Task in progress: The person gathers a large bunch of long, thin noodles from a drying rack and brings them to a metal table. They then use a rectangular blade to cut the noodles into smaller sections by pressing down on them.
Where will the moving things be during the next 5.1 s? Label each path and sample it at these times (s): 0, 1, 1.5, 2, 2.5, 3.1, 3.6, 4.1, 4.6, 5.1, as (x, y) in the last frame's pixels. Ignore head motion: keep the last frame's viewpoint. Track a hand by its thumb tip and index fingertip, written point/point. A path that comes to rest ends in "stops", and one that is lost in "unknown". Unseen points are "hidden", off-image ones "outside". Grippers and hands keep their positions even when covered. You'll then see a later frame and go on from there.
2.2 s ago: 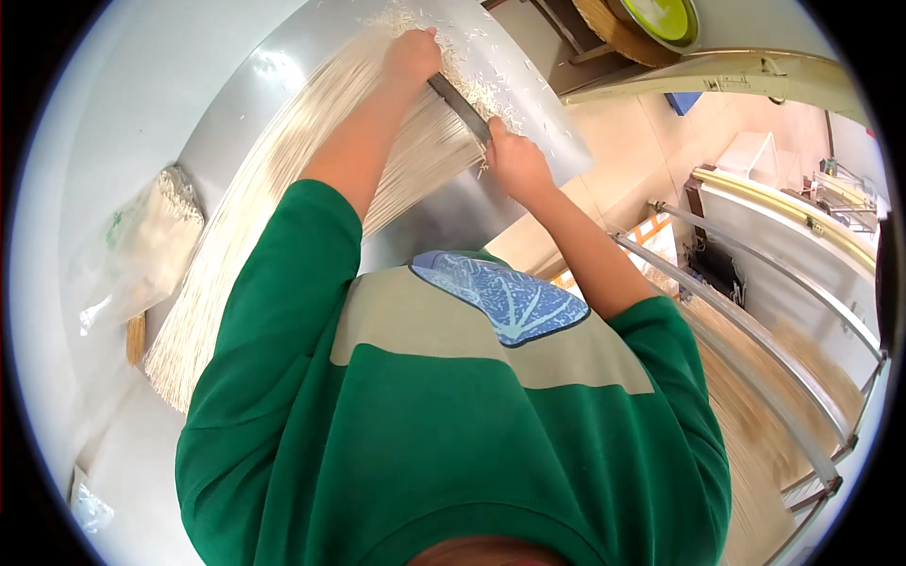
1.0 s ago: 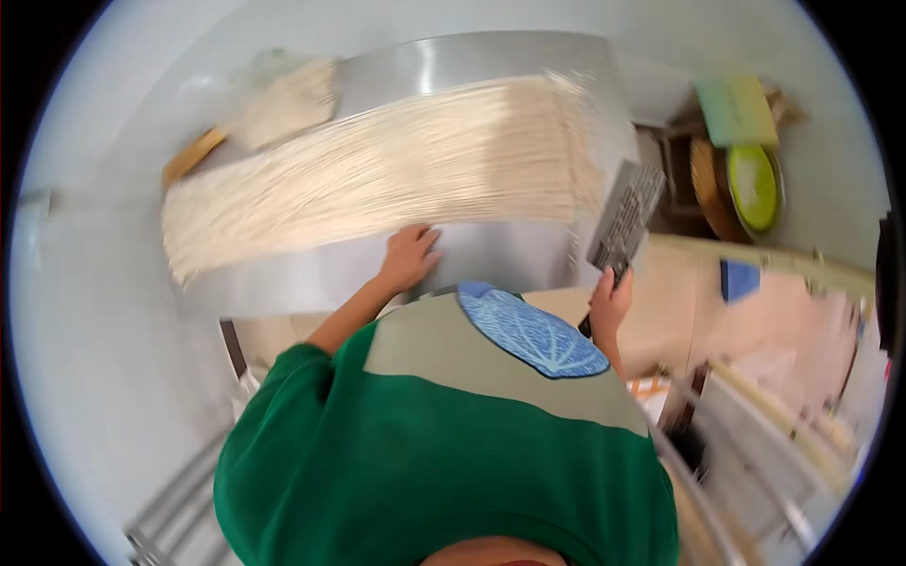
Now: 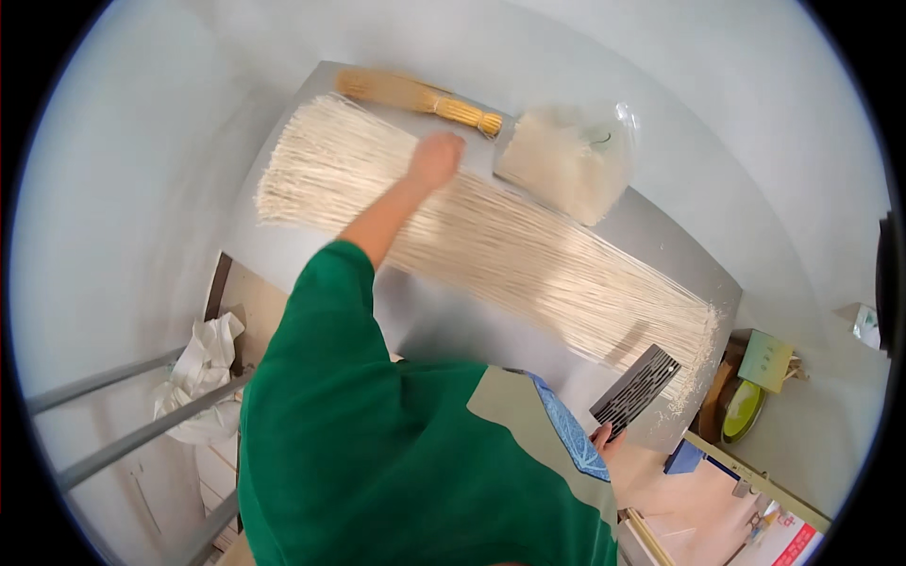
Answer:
dark rectangular cleaver: (636, 389) (644, 389) (645, 392) (640, 396) (640, 398) (635, 403) (638, 395) (609, 306) (598, 265) (592, 269)
thin wooden measuring stick: hidden (404, 90) (431, 133) (514, 211) (586, 291) (598, 287) (607, 299) (619, 308) stops
left hand: (461, 156)/(462, 155) (441, 105)/(446, 101) (443, 143)/(453, 138) (457, 162)/(457, 161) (610, 298)/(615, 296) (618, 298)/(619, 298) (620, 302)/(623, 300) (535, 206)/(536, 207) (625, 210)/(622, 207) (621, 224)/(618, 226)
right hand: (615, 421)/(618, 418) (622, 425)/(623, 425) (620, 427)/(618, 429) (611, 429)/(608, 433) (610, 424)/(606, 427) (606, 428)/(602, 431) (610, 422)/(608, 424) (595, 355)/(604, 348) (583, 303)/(594, 299) (581, 300)/(592, 296)

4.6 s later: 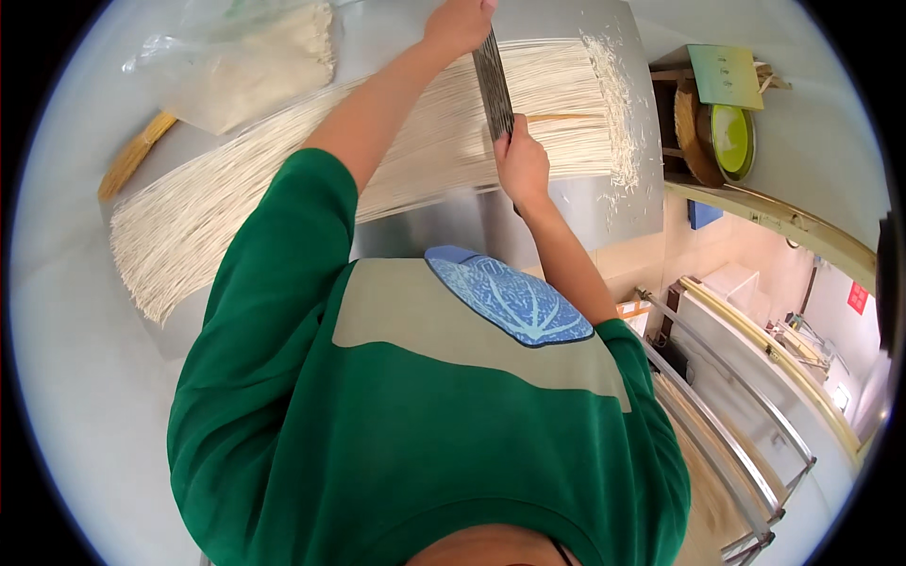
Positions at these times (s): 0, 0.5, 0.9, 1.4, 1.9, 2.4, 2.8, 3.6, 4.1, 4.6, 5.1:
dark rectangular cleaver: (493, 82) (490, 89) (494, 97) (488, 91) (538, 83) (504, 157) (500, 159) (499, 160) (502, 160) (580, 250) (570, 221)
thin wooden measuring stick: (545, 117) (545, 117) (545, 117) (545, 117) (545, 117) (545, 117) (545, 117) (545, 117) (545, 117) (562, 117) (564, 111)
left hand: (485, 5)/(479, 4) (492, 23)/(490, 26) (495, 29)/(495, 28) (494, 19)/(489, 29) (439, 54)/(434, 55) (529, 83)/(510, 100) (514, 92)/(504, 97) (512, 91)/(504, 97) (518, 83)/(505, 93) (523, 117)/(519, 110) (517, 111)/(512, 107)
right hand: (504, 135)/(513, 123) (499, 132)/(509, 120) (499, 135)/(509, 130) (496, 135)/(506, 127) (537, 147)/(545, 143) (515, 213)/(522, 205) (511, 209)/(519, 204) (505, 209)/(513, 201) (511, 216)/(519, 205) (584, 297)/(590, 290) (583, 269)/(588, 259)

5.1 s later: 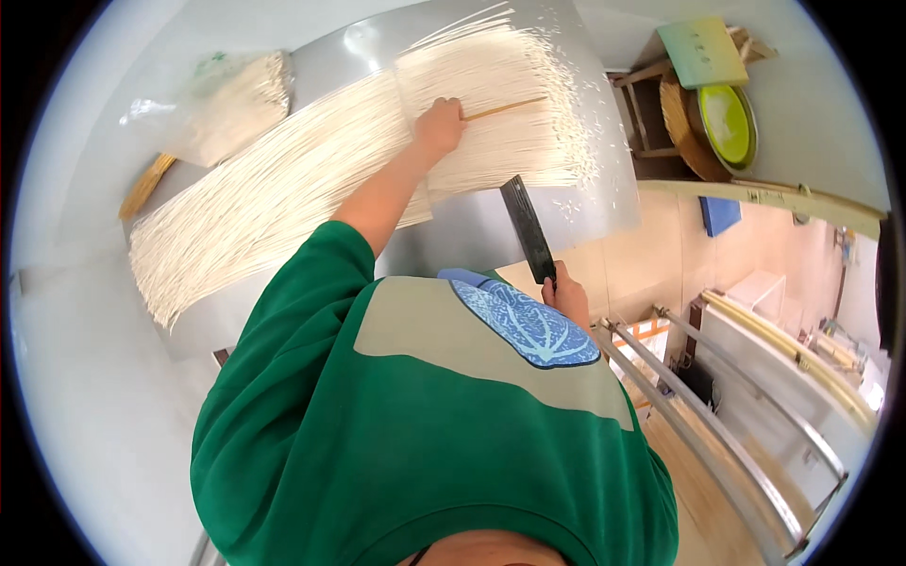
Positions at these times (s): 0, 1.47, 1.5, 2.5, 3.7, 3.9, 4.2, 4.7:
dark rectangular cleaver: (528, 229) (532, 194) (527, 191) (408, 226) (506, 227) (494, 215) (354, 170) (295, 134)
thin wooden measuring stick: (493, 112) (343, 140) (339, 144) (318, 142) stops
clear plastic bag of noodles: (224, 108) (224, 108) (224, 108) (225, 115) outside (447, 20) (412, 33) (392, 21)
left hand: (459, 123)/(454, 121) (302, 175)/(300, 169) (294, 180)/(293, 174) (188, 84)/(191, 58) outside outside (219, 6)/outside (208, 100)/(213, 101)
right hand: (546, 281)/(552, 270) (550, 245)/(557, 236) (545, 243)/(552, 234) (402, 283)/(413, 278) (490, 284)/(496, 282) (479, 275)/(488, 271) (373, 234)/(386, 218) (311, 180)/(321, 171)

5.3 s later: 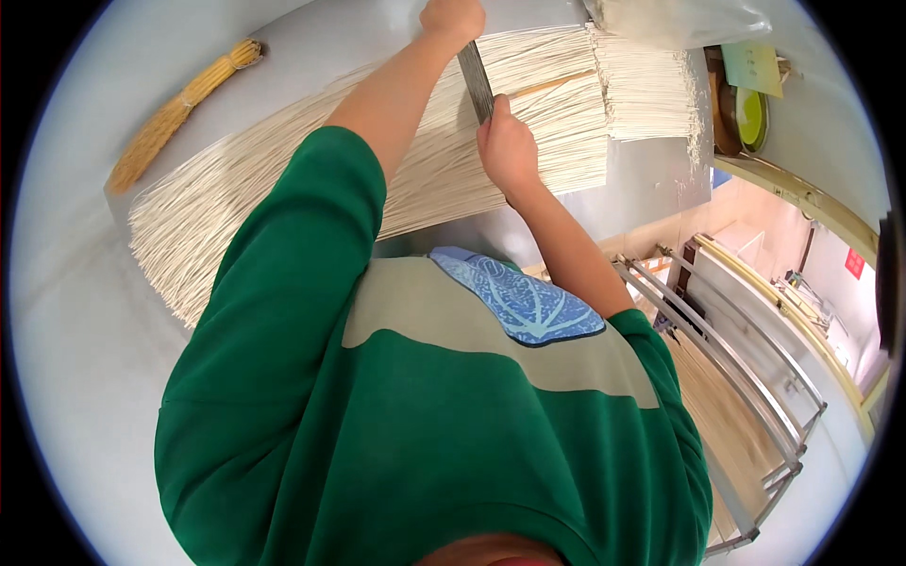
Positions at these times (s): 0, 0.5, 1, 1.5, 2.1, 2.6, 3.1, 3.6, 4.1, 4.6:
dark rectangular cleaver: (474, 76) (472, 75) (489, 54) (509, 161) (494, 161) (490, 160) (493, 173) (491, 174) (576, 236) (556, 215)
left hand: (469, 6)/(464, 11) (463, 3)/(462, 4) (444, 3)/outside (451, 57)/(442, 51) (510, 80)/(491, 92) (501, 79)/(493, 87) (507, 93)/(494, 100) (512, 92)/(496, 98) (399, 258)/(396, 252) (370, 233)/(366, 228)
right hand: (487, 125)/(497, 116) (485, 124)/(495, 116) (501, 118)/(511, 107) (521, 222)/(530, 212) (508, 216)/(515, 203) (499, 209)/(505, 200) (505, 220)/(512, 210) (504, 224)/(510, 213) (578, 284)/(584, 277) (565, 265)/(572, 256)

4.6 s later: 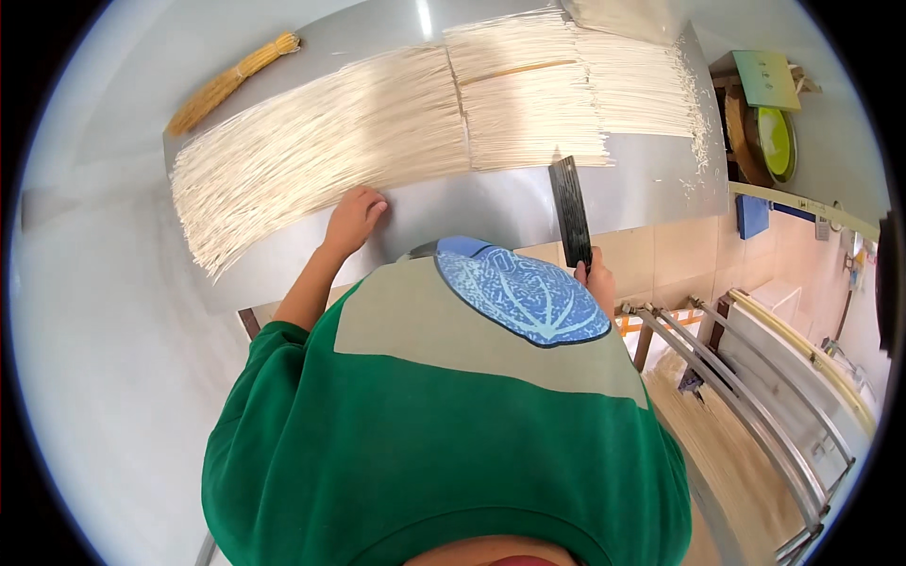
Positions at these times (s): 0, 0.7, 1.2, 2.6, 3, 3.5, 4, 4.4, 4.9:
dark rectangular cleaver: (571, 211) (484, 98) (490, 104) (596, 231) (581, 227) (582, 232) (533, 143) (461, 67) (501, 59)
thin wooden measuring stick: (518, 69) (518, 69) (518, 69) (546, 37) (429, 91) (426, 98) (559, 92) stops
left hand: (383, 206)/(381, 204) (395, 140)/(392, 145) (493, 44)/(493, 44) (493, 65)/(488, 62) (371, 109)/(368, 107) (379, 109)/(375, 105) (314, 196)/(311, 212) (294, 195)/(302, 195) outside
right hand: (580, 265)/(587, 255) (498, 153)/(508, 148) (499, 146)/(508, 140) (576, 281)/(579, 280) (569, 277)/(573, 273) (569, 280)/(573, 278) (537, 204)/(544, 195) (485, 128)/(495, 118) (515, 118)/(527, 114)

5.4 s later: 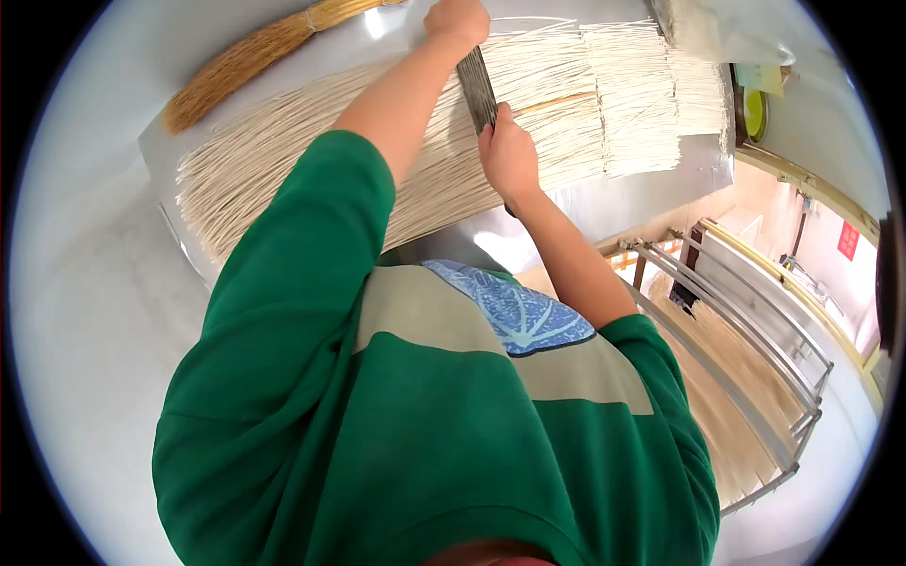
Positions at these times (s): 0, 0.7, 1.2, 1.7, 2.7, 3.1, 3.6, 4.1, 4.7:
dark rectangular cleaver: (476, 83) (464, 75) (516, 146) (485, 169) (474, 163) (481, 191) (567, 212) (564, 245) (544, 223)
left hand: (470, 11)/(469, 15) outside (379, 77)/(361, 60) (507, 84)/(488, 87) (481, 89)/(482, 86) (497, 115)/(493, 114) (429, 255)/(424, 245) (380, 241)/(372, 229) (434, 148)/(427, 144)
right hand: (488, 129)/(498, 124) (478, 120)/(490, 114) (521, 214)/(531, 206) (497, 226)/(507, 218) (487, 212)/(494, 207) (486, 239)/(495, 232) (558, 273)/(566, 266) (575, 288)/(581, 280) (557, 271)/(563, 264)

